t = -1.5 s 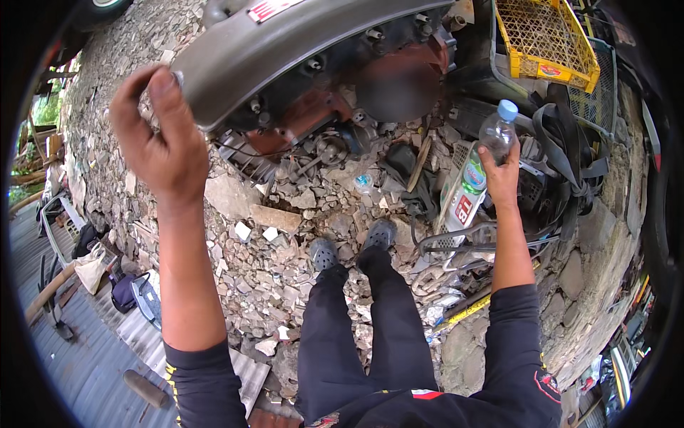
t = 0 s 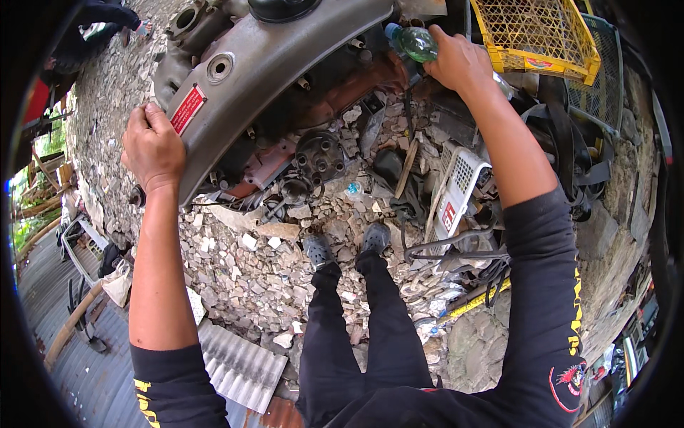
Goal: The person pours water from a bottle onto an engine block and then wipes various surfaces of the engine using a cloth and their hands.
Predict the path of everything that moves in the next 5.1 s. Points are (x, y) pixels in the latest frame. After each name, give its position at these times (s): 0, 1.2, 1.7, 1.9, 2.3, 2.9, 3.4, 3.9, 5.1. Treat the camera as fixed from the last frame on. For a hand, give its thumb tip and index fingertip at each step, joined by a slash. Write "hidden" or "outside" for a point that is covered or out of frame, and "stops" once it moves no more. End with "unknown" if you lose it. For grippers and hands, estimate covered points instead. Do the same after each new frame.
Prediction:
clear plastic bottle with green label and blue cap: (417, 45) (423, 56) (428, 61) (417, 55) (428, 76) (431, 75) (406, 61) (369, 106) (384, 101)
left hand: (150, 104)/(149, 106) (154, 104)/(155, 110) (156, 102)/(156, 108) (155, 102)/(155, 108) (159, 102)/(158, 108) (161, 101)/(160, 107) stops
right hand: (433, 59)/(435, 32) (437, 73)/(440, 42) (438, 82)/(446, 46) (427, 79)/(435, 45) (440, 97)/(449, 64) (443, 99)/(453, 67) (410, 86)/(425, 63) (375, 127)/(390, 104) (377, 117)/(395, 98)

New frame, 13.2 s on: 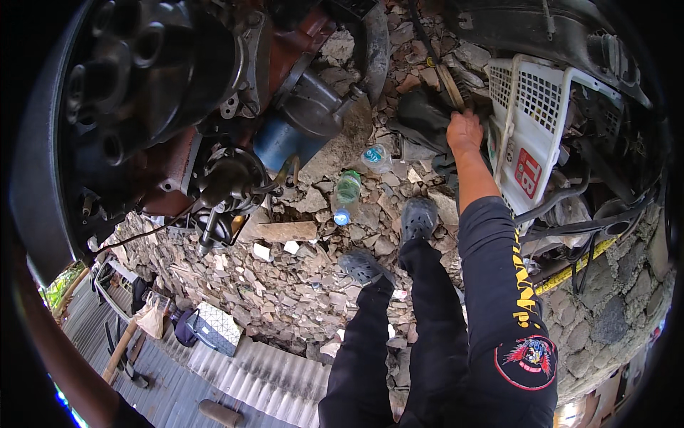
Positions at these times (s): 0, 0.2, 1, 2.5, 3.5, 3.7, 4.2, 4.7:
dark grey-green cloth: (425, 120) (428, 116) hidden outside outside outside outside outside
right hand: (452, 122)/(455, 111) (463, 132)/(468, 129) unknown

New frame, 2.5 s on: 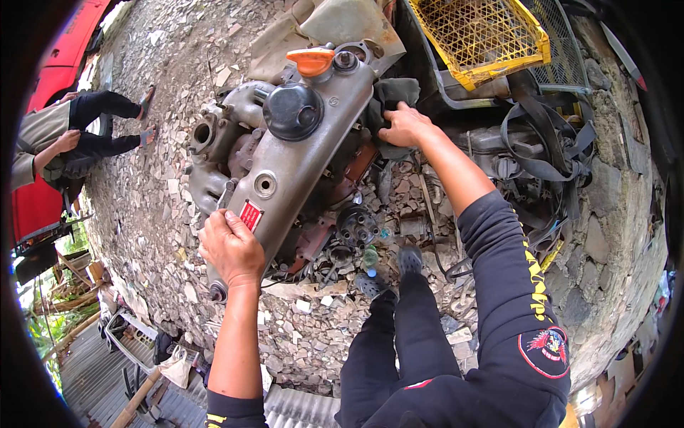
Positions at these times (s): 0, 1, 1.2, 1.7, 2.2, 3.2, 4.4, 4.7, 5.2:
dark grey-green cloth: (393, 105) (406, 106) (404, 108) (411, 116) (402, 103) (396, 105) (411, 111) (418, 115) (407, 106)
left hand: (230, 214)/(227, 214) (225, 224)/(223, 224) stops
right hand: (387, 130)/(388, 115) (392, 131)/(387, 123) (392, 130)/(383, 123) (420, 136)/(409, 126) (378, 121)/(368, 104) (388, 126)/(379, 121) (397, 134)/(400, 133) (402, 121)/(402, 116) (383, 106)/(384, 115)

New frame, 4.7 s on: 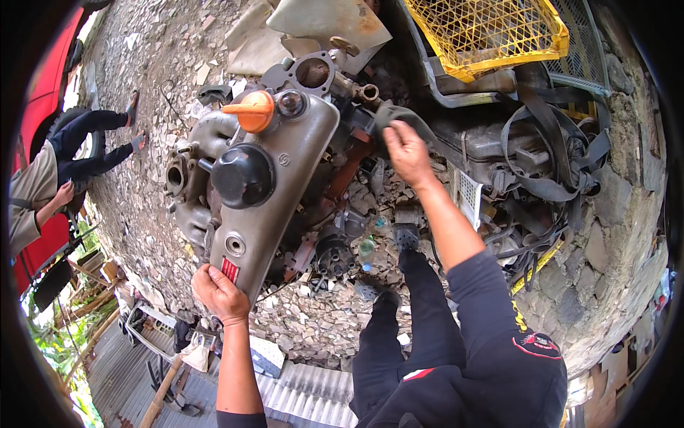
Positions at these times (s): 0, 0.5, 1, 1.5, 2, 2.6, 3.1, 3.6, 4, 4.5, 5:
dark grey-green cloth: (402, 122) (392, 107) (387, 111) (396, 110) (395, 110) (400, 114) (400, 128) (407, 129) (406, 132) (390, 141) (419, 128)
right hand: (384, 132)/(385, 122) (363, 111)/(367, 116) (361, 118)/(362, 114) (368, 113)/(371, 116) (372, 109)/(374, 114) (382, 131)/(383, 129) (389, 158)/(384, 146) (391, 155)/(387, 141) (389, 166)/(386, 145) (369, 164)/(365, 147) (397, 132)/(395, 127)

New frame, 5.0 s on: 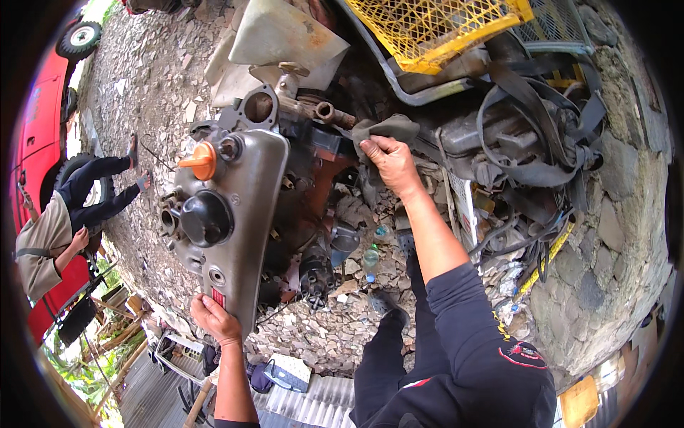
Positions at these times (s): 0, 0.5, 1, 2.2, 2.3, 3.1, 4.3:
dark grey-green cloth: (385, 135) (363, 109) (358, 115) (371, 137) (372, 136) (378, 145) (362, 157)
right hand: (361, 145)/(361, 138) (324, 123)/(339, 137) (327, 133)/(331, 126) (363, 154)/(358, 159) (363, 153)/(361, 159) (367, 164)/(361, 167) (359, 205)/(351, 182)

